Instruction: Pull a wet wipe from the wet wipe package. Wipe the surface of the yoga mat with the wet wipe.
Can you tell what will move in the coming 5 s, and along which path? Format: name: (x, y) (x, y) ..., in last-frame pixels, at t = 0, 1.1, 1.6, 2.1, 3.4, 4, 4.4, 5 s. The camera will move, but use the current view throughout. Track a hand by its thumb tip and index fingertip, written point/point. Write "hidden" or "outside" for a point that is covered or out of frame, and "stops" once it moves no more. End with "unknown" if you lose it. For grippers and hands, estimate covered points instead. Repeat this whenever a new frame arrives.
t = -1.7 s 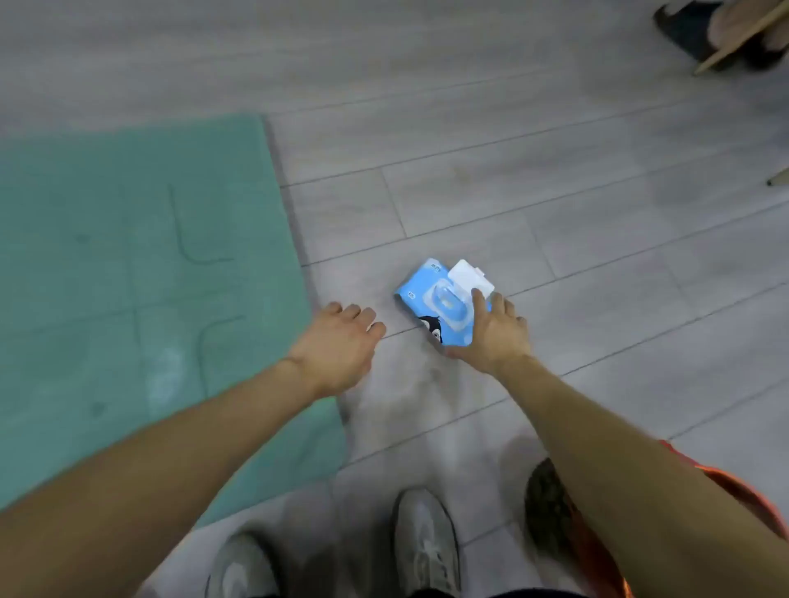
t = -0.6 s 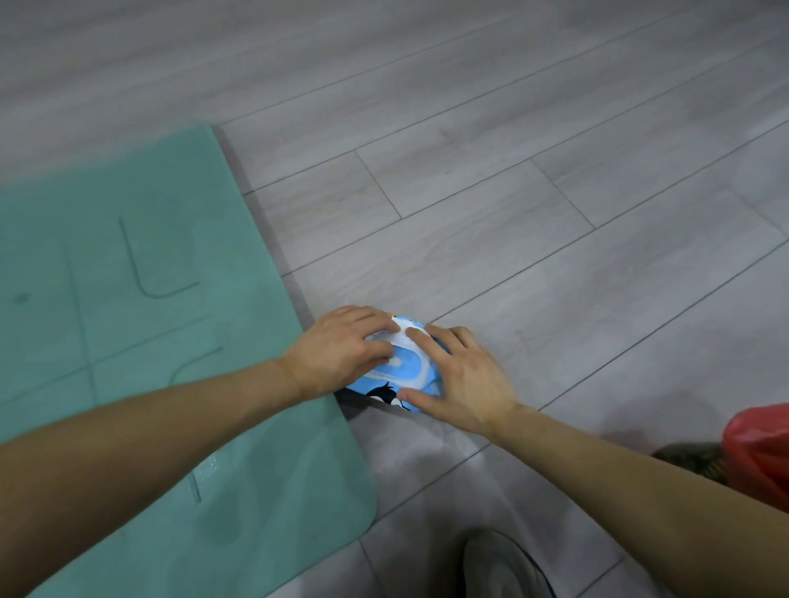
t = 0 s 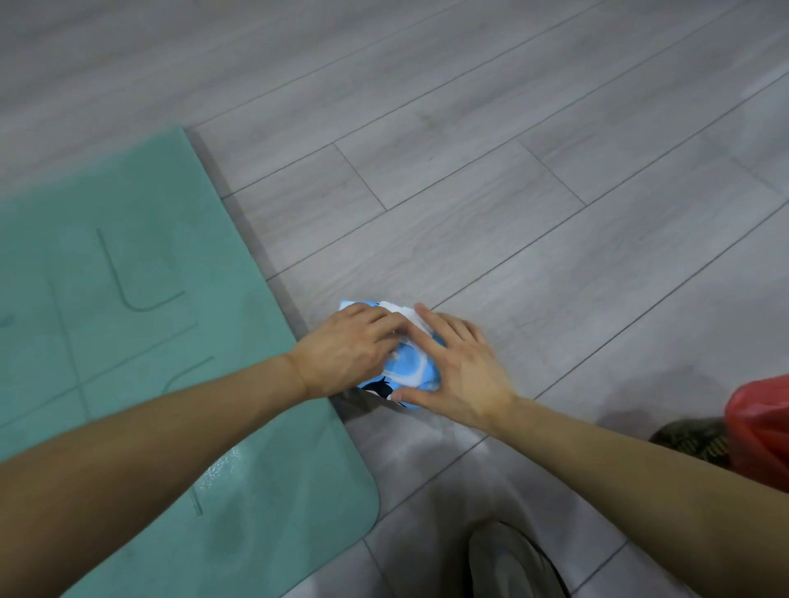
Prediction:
blue wet wipe package: (397, 358) (435, 344) (446, 344) (444, 342) (506, 314) stops
white wet wipe: hidden (429, 331) (443, 329) (458, 287) (298, 286) (240, 325) (209, 311) (194, 311)
left hand: (382, 349)/(385, 344) (422, 330)/(419, 328) (449, 334)/(443, 324) (443, 255)/(433, 256) (273, 269)/(251, 266) (211, 321)/(214, 286) (172, 256)/(174, 278) (176, 302)/(180, 282)
right hand: (396, 391)/(407, 316) (442, 367)/(459, 306) (445, 366)/(465, 303) (452, 359)/(476, 301) (318, 265)/(327, 263) (237, 293)/(228, 301) (207, 267)/(239, 297) (209, 271)/(214, 280)

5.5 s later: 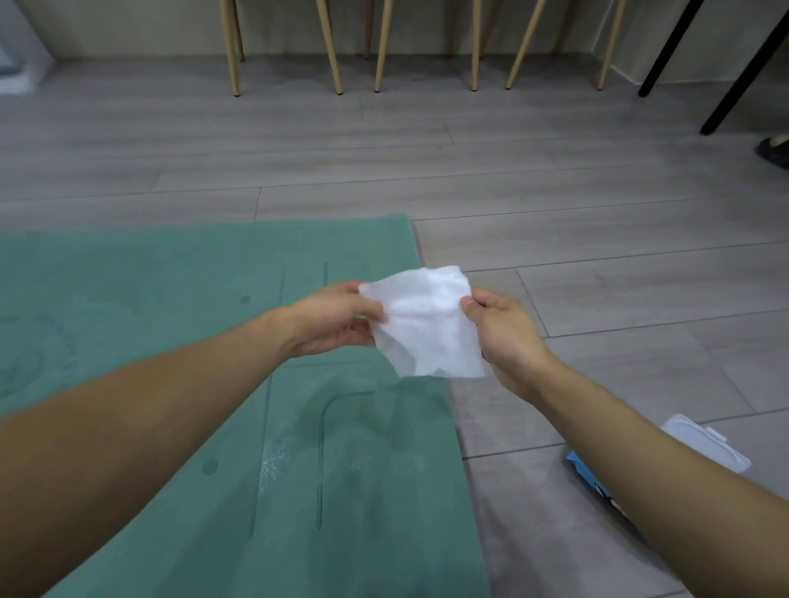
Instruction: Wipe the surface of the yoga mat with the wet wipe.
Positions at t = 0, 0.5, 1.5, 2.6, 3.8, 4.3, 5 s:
white wet wipe: (425, 323) (429, 331) (363, 297) (367, 274) (379, 275) (375, 279) (371, 241)
left hand: (385, 320)/(393, 304) (386, 346)/(392, 313) (317, 343)/(306, 278) (314, 318)/(316, 250) stops
right hand: (464, 298)/(443, 307) (471, 304)/(447, 305) (363, 301)/(364, 297) (361, 281)/(372, 254) (364, 283)/(356, 262) (368, 279)/(356, 262) (363, 242)/(365, 224)

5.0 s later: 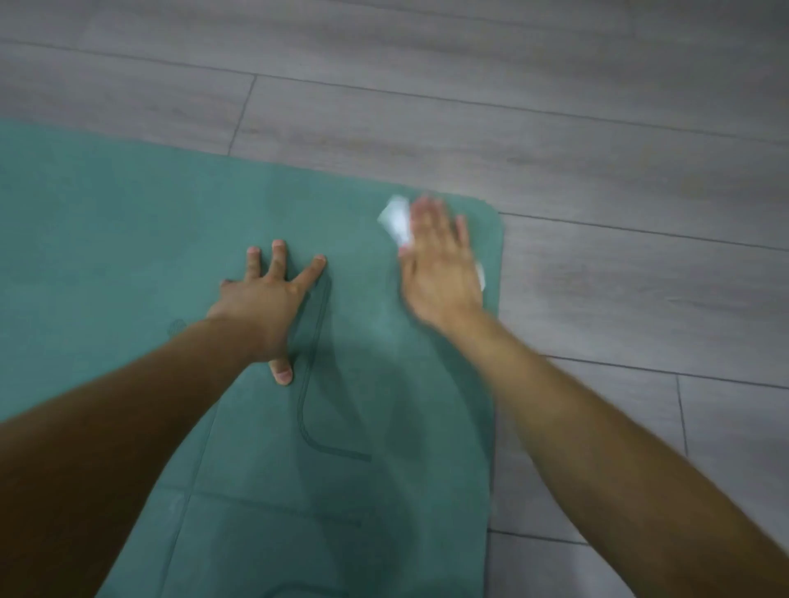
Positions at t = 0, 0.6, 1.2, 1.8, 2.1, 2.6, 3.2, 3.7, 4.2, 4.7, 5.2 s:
white wet wipe: (425, 244) (387, 388) (411, 373) (388, 461) (403, 372) (370, 435) (288, 515) (373, 399) (413, 348) (283, 365) (310, 315)
left hand: (290, 387)/(322, 244) (291, 386)/(323, 244) (290, 386)/(323, 245) (292, 388)/(325, 246) (294, 392)/(320, 259) (280, 446)/(278, 364) (226, 428)/(246, 387) (208, 420)/(256, 380) (191, 395)/(213, 354) (175, 375)/(206, 351) (230, 268)/(234, 237)
right hand: (409, 247)/(422, 206) (375, 398)/(364, 346) (409, 371)/(406, 320) (387, 460)/(381, 402) (389, 385)/(400, 328) (363, 500)/(345, 433) (242, 588)/(266, 500) (343, 444)/(371, 375) (361, 383)/(414, 332) (236, 431)/(287, 352) (266, 388)/(308, 320)

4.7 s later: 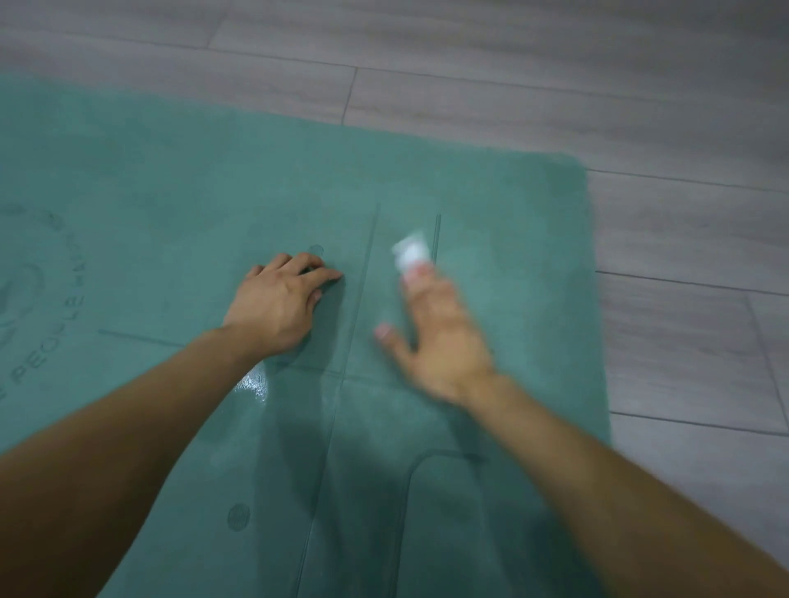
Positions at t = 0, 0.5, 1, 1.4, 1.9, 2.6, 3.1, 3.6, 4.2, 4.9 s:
white wet wipe: (418, 270) (431, 236) (394, 211) (382, 188) (499, 152) (545, 148) (394, 190) (462, 144) (358, 150) (408, 191)
left hand: (316, 288)/(336, 274) (353, 208)/(352, 186) (349, 214)/(348, 190) (344, 217)/(347, 189) (352, 209)/(348, 192) (352, 209)/(350, 191) (344, 213)/(346, 188) (338, 212)/(326, 187) stops
right hand: (382, 322)/(415, 266) (399, 294)/(425, 246) (377, 265)/(393, 216) (374, 238)/(385, 199) (471, 185)/(494, 158) (498, 172)/(532, 154) (381, 235)/(389, 196) (437, 173)/(460, 149) (347, 187)/(356, 158) (411, 239)/(405, 207)

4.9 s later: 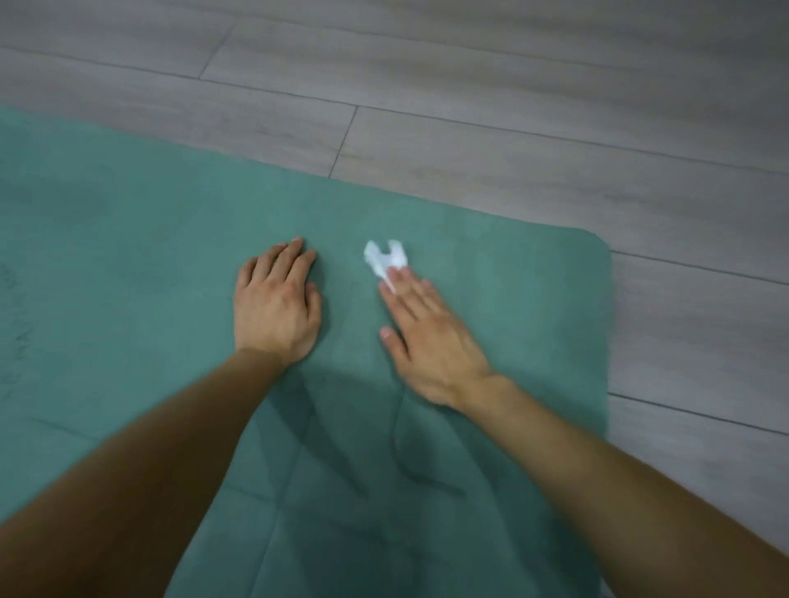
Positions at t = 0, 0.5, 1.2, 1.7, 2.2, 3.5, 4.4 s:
white wet wipe: (392, 268) (366, 416) (303, 523) (342, 559) (361, 459) (260, 429) (275, 418)
left hand: (311, 284)/(309, 255) (330, 389)/(338, 321) (267, 484)/(246, 483) (312, 496)/(308, 474) (189, 492)/(119, 520) (185, 417)/(173, 332) (180, 420)/(173, 332)
right hand: (390, 327)/(389, 283) (395, 395)/(386, 363) (363, 535)/(378, 515) (383, 562)/(402, 557) (366, 432)/(350, 421) (215, 484)/(259, 423) (249, 499)/(262, 433)

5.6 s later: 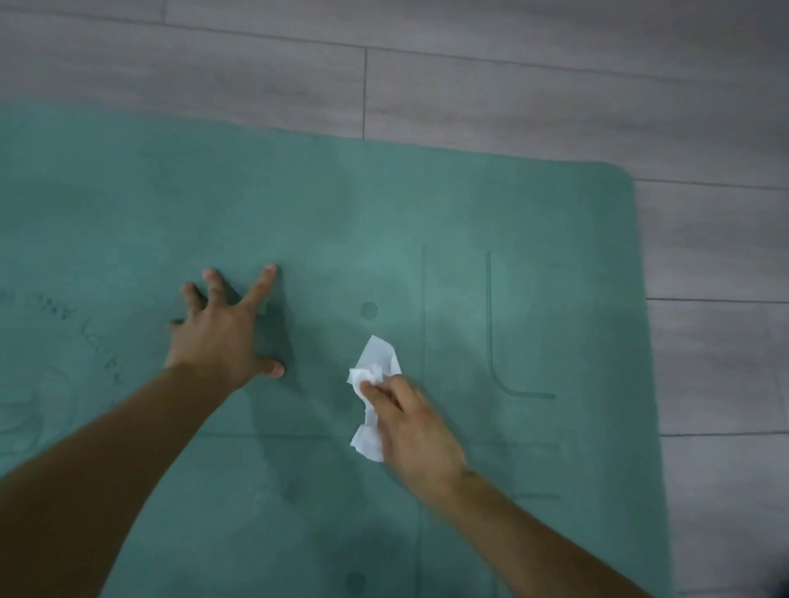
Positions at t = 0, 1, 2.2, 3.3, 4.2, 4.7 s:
white wet wipe: (376, 395) (418, 177) (406, 154) (393, 230) (447, 281) (349, 394)
left hand: (292, 373)/(275, 257) (292, 369)/(275, 245) (290, 366)/(276, 242) (293, 368)/(278, 242) (294, 371)/(279, 252) (287, 370)/(269, 284)
right hand: (385, 429)/(360, 384) (421, 193)/(404, 185) (411, 159)/(400, 147) (388, 224)/(384, 215) (443, 288)/(446, 274) (354, 411)/(332, 383)

